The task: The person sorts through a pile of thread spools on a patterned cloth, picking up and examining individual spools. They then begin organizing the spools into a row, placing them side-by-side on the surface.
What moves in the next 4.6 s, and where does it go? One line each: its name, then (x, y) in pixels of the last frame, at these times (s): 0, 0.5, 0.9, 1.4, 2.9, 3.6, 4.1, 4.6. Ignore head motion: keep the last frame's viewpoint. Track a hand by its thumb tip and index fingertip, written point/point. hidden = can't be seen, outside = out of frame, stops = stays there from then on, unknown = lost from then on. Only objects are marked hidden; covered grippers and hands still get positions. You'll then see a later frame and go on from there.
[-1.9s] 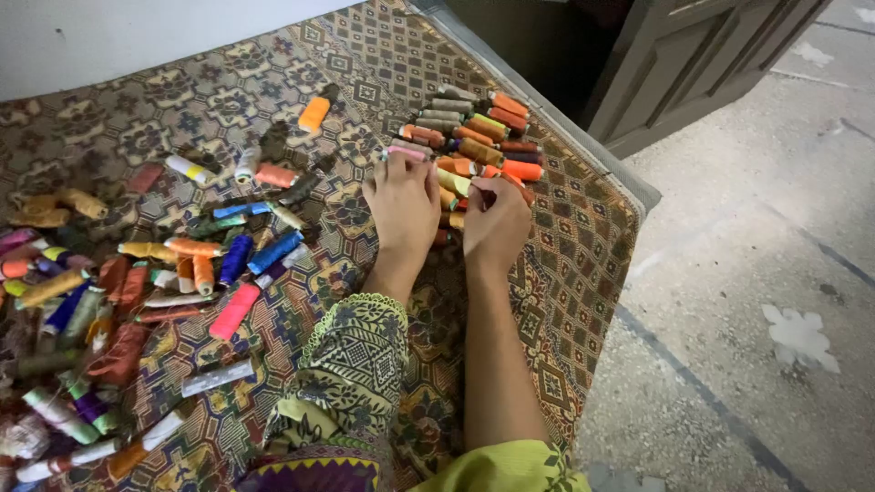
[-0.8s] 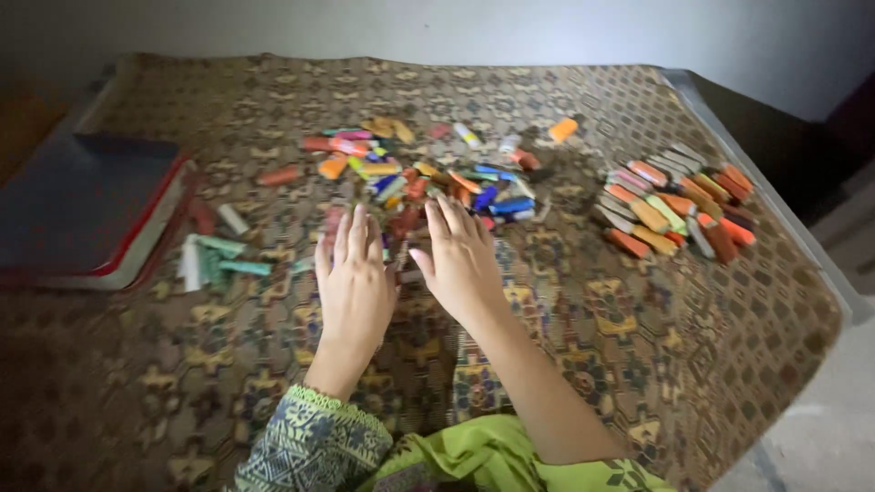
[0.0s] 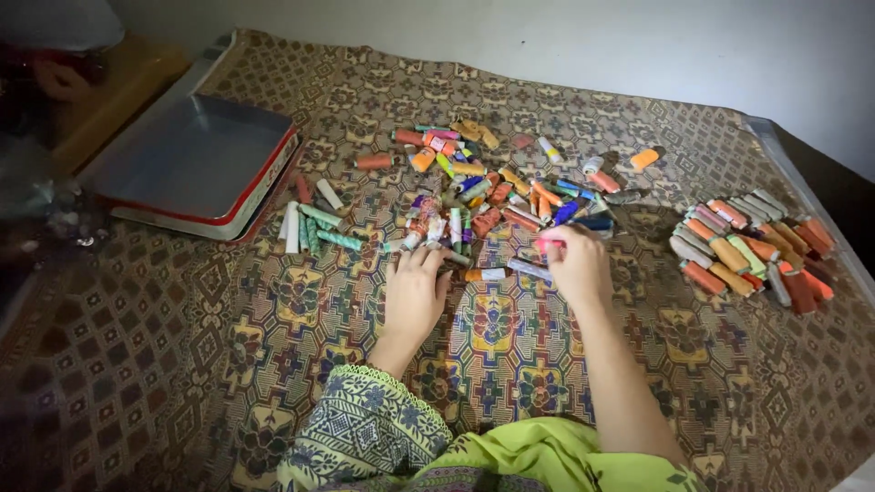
golden yellow thread spool: (468, 168) (468, 168) (440, 166) (449, 173) (480, 355) (470, 338) (461, 353) (458, 361)
left hand: (446, 274)/(446, 255) (423, 273)/(422, 256) (424, 274)/(423, 259) (429, 271)/(427, 256) (454, 277)/(448, 288) (442, 285)/(449, 277) (455, 290)/(462, 283) (455, 299)/(450, 292)
right hand: (551, 242)/(542, 235) (476, 192)/(466, 178) (462, 178)/(456, 164) (462, 183)/(466, 176) (490, 262)/(466, 288) (481, 315)/(470, 297) (485, 331)/(476, 313) (482, 337)/(467, 322)

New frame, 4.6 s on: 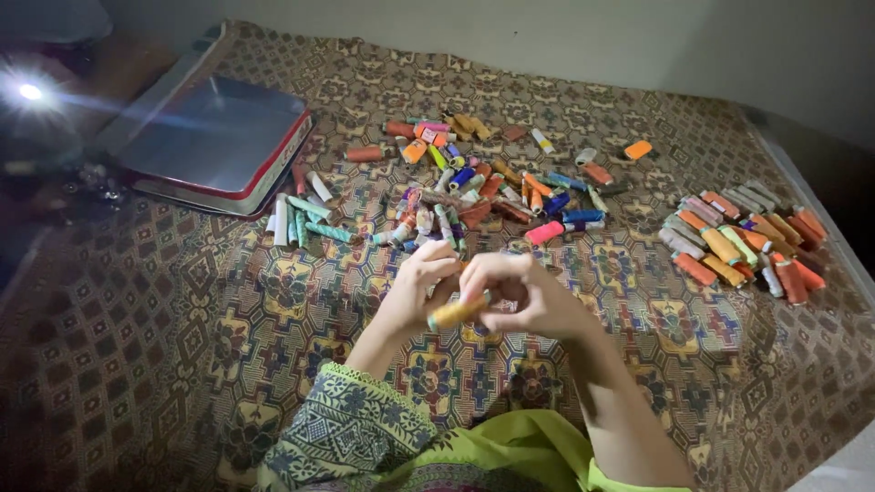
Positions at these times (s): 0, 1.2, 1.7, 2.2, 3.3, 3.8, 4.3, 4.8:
golden yellow thread spool: (458, 312) (475, 255) (477, 251) (466, 308) (526, 238) (553, 204) (467, 304) (470, 297)
left hand: (460, 286)/(455, 278) (457, 276)/(454, 278) (462, 274)/(468, 272) (457, 288)/(459, 285) (458, 251)/(468, 234) (466, 239)/(469, 242) (437, 241)/(447, 238) (451, 272)/(465, 265)
right hand: (484, 321)/(470, 306) (485, 267)/(484, 257) (484, 271)/(493, 262) (491, 305)/(485, 298) (545, 241)/(535, 225) (567, 230)/(566, 213) (490, 313)/(485, 298) (495, 303)/(480, 292)

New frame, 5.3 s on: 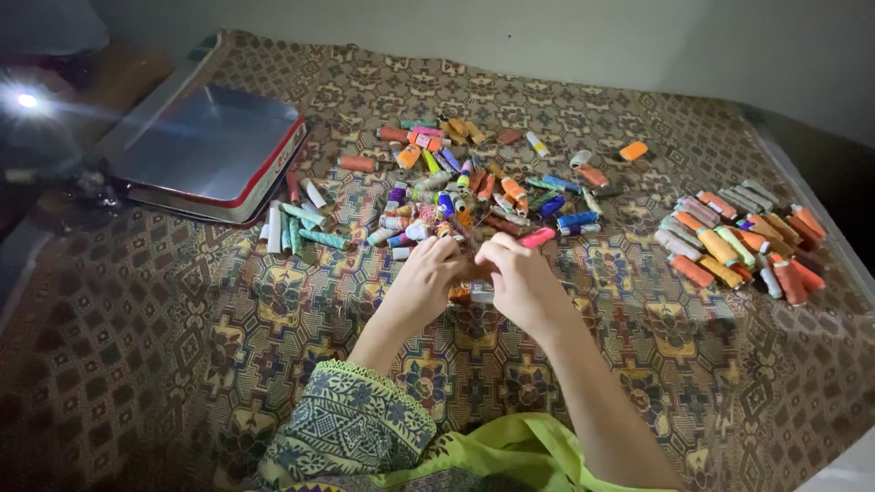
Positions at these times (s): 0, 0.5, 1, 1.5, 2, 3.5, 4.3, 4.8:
golden yellow thread spool: (471, 279) (480, 257) (489, 236) (473, 268) (485, 275) (531, 237) (498, 276) (522, 246)
blue and purple thread spool: hidden hidden (401, 246) (401, 246) (401, 246) (338, 235) (375, 275) (375, 275)
left hand: (451, 276)/(463, 269) (442, 276)/(458, 269) (451, 273)/(462, 265) (453, 263)/(469, 251) (456, 249)/(462, 247) (393, 230)/(405, 221) (441, 234)/(456, 221) (470, 253)/(477, 241)
right hand: (494, 271)/(481, 259) (488, 265)/(485, 256) (493, 244)/(502, 236) (497, 270)/(486, 261) (504, 280)/(494, 264) (541, 237)/(535, 230) (509, 263)/(500, 278) (526, 251)/(514, 231)

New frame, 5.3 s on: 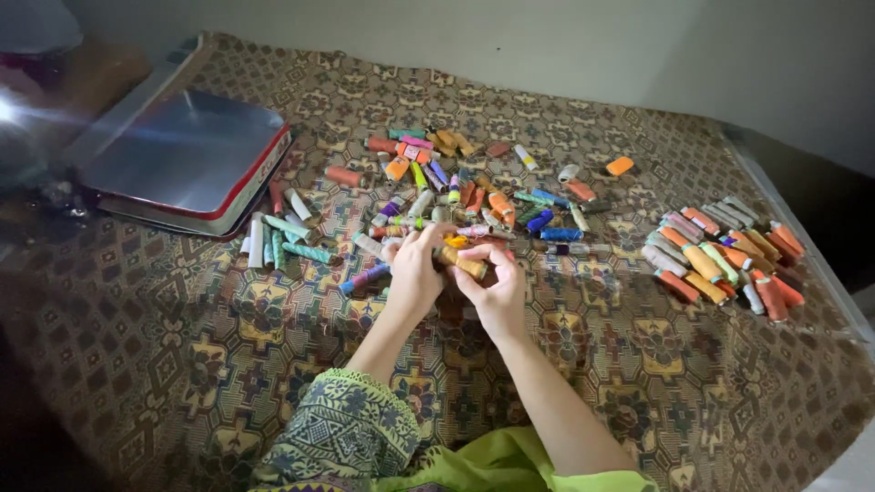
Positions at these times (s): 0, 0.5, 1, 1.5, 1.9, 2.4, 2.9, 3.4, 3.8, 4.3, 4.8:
golden yellow thread spool: (463, 262) (467, 251) (471, 260) (479, 257) (477, 254) (505, 239) (492, 245) (545, 238) (568, 240) (562, 223) (554, 222)
left hand: (448, 270)/(452, 232) (459, 272)/(448, 252) (454, 278)/(456, 249) (463, 276)/(461, 251) (464, 273)/(458, 258) (466, 284)/(468, 269) (456, 267)/(461, 255) (536, 247)/(539, 222) (554, 242)/(557, 226) (560, 233)/(558, 211) (562, 228)/(557, 217)
right hand: (454, 269)/(461, 258) (489, 267)/(476, 243) (478, 283)/(472, 247) (484, 263)/(479, 249) (484, 254)/(481, 253) (505, 239)/(506, 244) (490, 247)/(493, 235) (538, 245)/(540, 228) (561, 248)/(567, 232) (576, 231)/(570, 219) (573, 227)/(565, 225)

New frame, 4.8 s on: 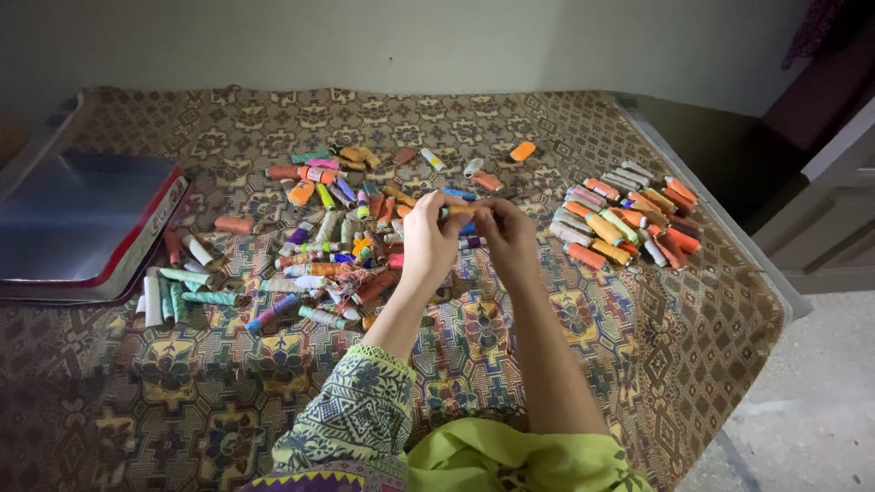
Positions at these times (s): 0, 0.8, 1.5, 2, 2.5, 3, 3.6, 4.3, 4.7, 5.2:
golden yellow thread spool: (461, 209) (570, 243) hidden hidden hidden hidden hidden hidden (519, 228) (519, 228)
rust red thread spool: (670, 250) (670, 250) (670, 250) (713, 235) (689, 215) (668, 197) hidden hidden hidden hidden
left hand: (467, 213)/(461, 204) (559, 274)/(556, 232) (589, 233)/(589, 202) (587, 235)/(586, 205) (575, 238)/(574, 211) (576, 240)/(575, 215) (568, 245)/(561, 224) (487, 231)/(471, 179) (353, 235)/(326, 187) (309, 271)/(291, 236)
right hand: (478, 210)/(473, 210) (586, 244)/(594, 242) (602, 220)/(629, 196) (600, 222)/(615, 203) (736, 234)/(750, 245) (673, 206)/(678, 192) (565, 202)/(573, 182) (505, 230)/(522, 182) (401, 209)/(410, 155) (380, 237)/(373, 207)

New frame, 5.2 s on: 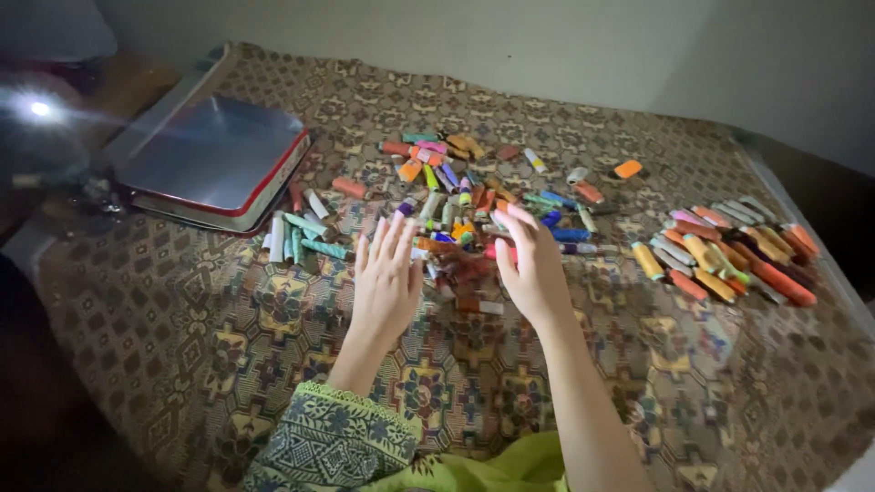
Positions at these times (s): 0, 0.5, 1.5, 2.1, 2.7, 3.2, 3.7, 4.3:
orange thread spool with green core: (436, 246) (453, 254) (458, 248) (485, 237) (471, 251) (469, 231) (460, 227) (486, 283)
left hand: (418, 257)/(409, 219) (441, 269)/(441, 246) (461, 266)/(446, 238) (473, 265)/(469, 220) (463, 258)/(465, 246) (457, 238)/(465, 247) (438, 229)/(459, 234) (475, 272)/(462, 261)
right hand: (497, 240)/(497, 209) (479, 270)/(473, 257) (481, 258)/(471, 229) (499, 243)/(500, 222) (483, 259)/(486, 243) (500, 237)/(490, 235) (472, 262)/(464, 263) (487, 255)/(468, 240)

